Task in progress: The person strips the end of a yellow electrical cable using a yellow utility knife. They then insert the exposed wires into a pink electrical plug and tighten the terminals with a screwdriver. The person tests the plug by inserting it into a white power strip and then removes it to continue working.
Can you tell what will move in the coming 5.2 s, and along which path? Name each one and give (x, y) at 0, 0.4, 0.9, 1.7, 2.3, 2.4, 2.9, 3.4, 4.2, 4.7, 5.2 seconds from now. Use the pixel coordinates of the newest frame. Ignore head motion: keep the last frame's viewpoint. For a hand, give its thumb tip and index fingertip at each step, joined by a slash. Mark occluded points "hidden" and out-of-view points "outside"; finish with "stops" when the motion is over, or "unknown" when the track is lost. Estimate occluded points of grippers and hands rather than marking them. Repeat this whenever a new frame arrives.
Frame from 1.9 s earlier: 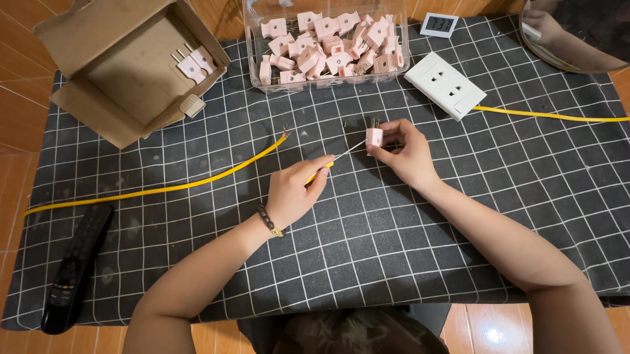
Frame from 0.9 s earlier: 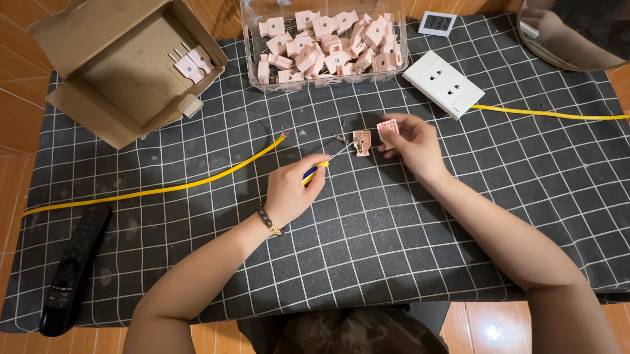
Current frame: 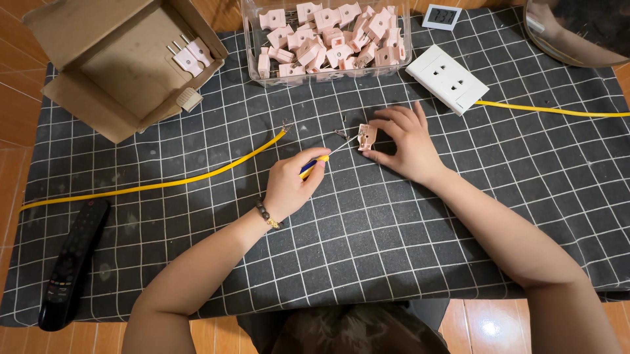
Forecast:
pink plug shell half: (397, 127) (399, 127) (400, 128) (400, 128) (412, 106) (409, 111) (410, 114) stops
pink plug shell half: (366, 137) (374, 136) (418, 87) (383, 113) (381, 112) (381, 112) (393, 103) stops
metal plug pin: hidden (367, 143) (369, 143) (369, 143) (369, 143) (369, 143) (369, 143) (375, 137) (384, 128) (384, 133) (381, 136)
right hand: (363, 153)/(371, 125) (376, 141)/(366, 122) (412, 99)/(430, 73) (383, 130)/(392, 93) (406, 104)/(424, 80) (405, 112)/(413, 94) (387, 126)/(388, 117) (371, 145)/(370, 142) (387, 130)/(379, 122) (387, 131)/(380, 127) (383, 135)/(381, 131)

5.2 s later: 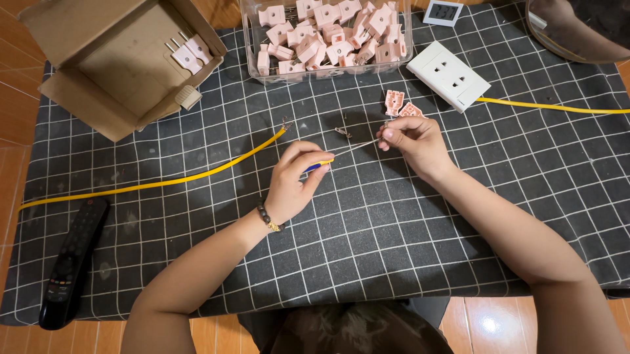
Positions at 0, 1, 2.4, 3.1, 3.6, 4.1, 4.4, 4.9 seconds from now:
yellow and blue screwdriver: (330, 159) (329, 158) (328, 158) (325, 155) (324, 156) (298, 144) (291, 134) (324, 149)
metal plug pin: (382, 134) (381, 134) (380, 135) hidden hidden (372, 143) stops
metal plug pin: (343, 132) (343, 132) (343, 132) (343, 132) (343, 132) (343, 132) (351, 161) (380, 125)
left hand: (325, 162)/(333, 154) (313, 153)/(325, 155) (314, 151)/(324, 156) (309, 148)/(321, 153) (309, 149)/(322, 153) (279, 150)/(293, 138) (286, 151)/(287, 131) (322, 154)/(321, 143)
right hand: (384, 132)/(382, 128) (381, 132)/(381, 127) (381, 132)/(379, 128) (353, 170)/(349, 129) (355, 167)/(354, 155) (366, 149)/(367, 143) (356, 161)/(357, 155) (386, 123)/(381, 116)

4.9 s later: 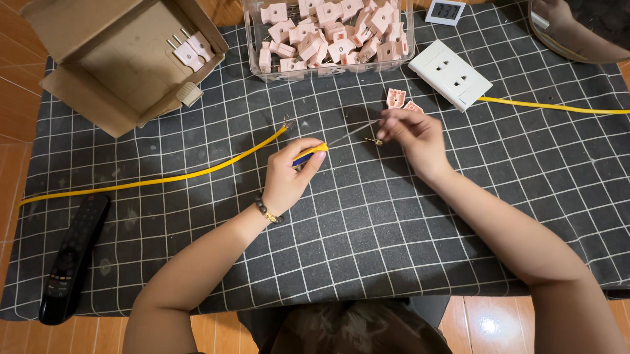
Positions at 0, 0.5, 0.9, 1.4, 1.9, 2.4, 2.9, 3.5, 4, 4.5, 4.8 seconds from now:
yellow and blue screwdriver: (325, 147) (328, 149) (328, 150) (328, 150) (330, 151) (328, 151) (328, 153) (329, 151) (301, 123) (257, 113) (257, 112)
left hand: (323, 151)/(322, 140) (325, 157)/(326, 145) (325, 156)/(326, 145) (322, 155)/(327, 142) (322, 160)/(328, 146) (315, 149)/(325, 144) (315, 149)/(326, 149) (324, 155)/(322, 138) (291, 124)/(296, 117) (253, 107)/(256, 102) (293, 134)/(278, 130)
right hand: (387, 121)/(383, 114) (392, 120)/(387, 115) (387, 127)/(382, 123) (383, 131)/(380, 129) (386, 128)/(385, 126) (384, 130)/(382, 129) (382, 131)/(381, 129) (382, 129)/(381, 128) (385, 122)/(382, 120) stops

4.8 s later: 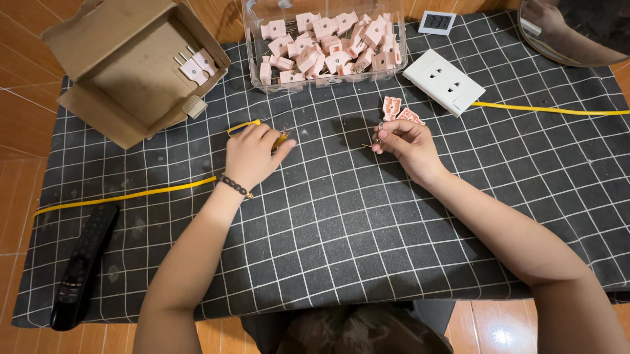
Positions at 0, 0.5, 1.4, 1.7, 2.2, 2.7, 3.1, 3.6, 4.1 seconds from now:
yellow and blue screwdriver: (258, 122) (258, 122) (258, 122) (258, 122) (258, 122) (258, 122) (262, 119) (323, 155) (320, 158)
metal plug pin: (377, 136) (376, 136) (359, 163) (358, 166) (359, 164) (366, 158) (377, 141) stops
yellow electrical cable: (166, 189) (172, 183) (197, 199) (197, 200) (201, 200) (201, 200) (208, 192) stops
left hand: (293, 142)/(278, 138) (292, 139)/(291, 128) (343, 180)/(343, 166) (344, 181)/(343, 169) (344, 183)/(347, 170) (321, 155)/(319, 148) (252, 129)/(254, 116) (318, 159)/(323, 151) (313, 158)/(316, 154)
right hand: (380, 131)/(377, 127) (381, 133)/(377, 129) (362, 160)/(359, 154) (360, 165)/(357, 158) (358, 162)/(355, 157) (369, 150)/(365, 148) (380, 135)/(378, 132) (376, 138)/(375, 137) (375, 137)/(374, 136)

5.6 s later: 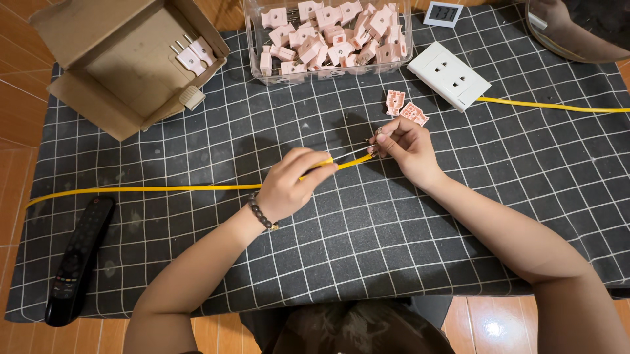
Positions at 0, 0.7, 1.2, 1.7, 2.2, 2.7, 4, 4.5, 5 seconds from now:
yellow and blue screwdriver: (331, 161) (329, 161) (333, 166) (303, 137) (301, 146) stops
metal plug pin: (376, 140) (377, 138) (376, 143) (371, 151) (369, 154) (365, 147) (358, 136) stops
yellow electrical cable: (204, 188) (204, 186) (202, 189) (198, 195) (198, 195) (196, 197) stops
left hand: (326, 168)/(337, 163) (321, 164)/(326, 158) (327, 172)/(337, 160) (302, 142)/(303, 132) (317, 156)/(319, 149) (336, 179)/(345, 169) (330, 169)/(338, 161) stops
right hand: (377, 137)/(378, 135) (378, 136)/(380, 132) (376, 140)/(377, 138) (371, 145)/(369, 144) (371, 148)/(366, 147) (382, 137)/(369, 132) (366, 154)/(368, 157) (368, 157)/(362, 154) (364, 156)/(360, 154)

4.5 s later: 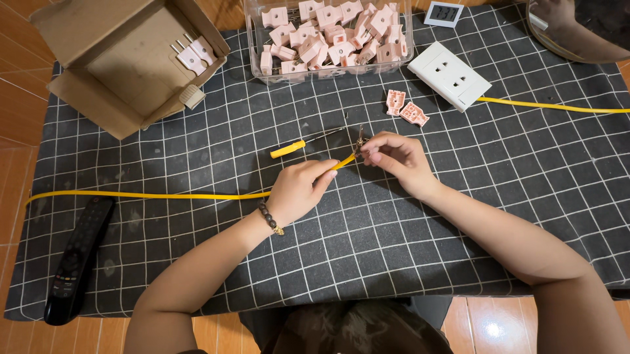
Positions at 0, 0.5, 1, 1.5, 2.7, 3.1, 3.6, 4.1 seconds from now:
metal plug pin: (360, 139) (361, 138) (361, 137) (356, 136) (359, 139) (354, 128) (361, 135) (362, 136)
right hand: (368, 155)/(362, 153) (364, 155)/(360, 152) (362, 156)/(359, 154) (408, 130)/(373, 126) (371, 143)/(370, 133) (380, 133)/(379, 131) (376, 140)/(374, 135) (370, 147)/(369, 142)

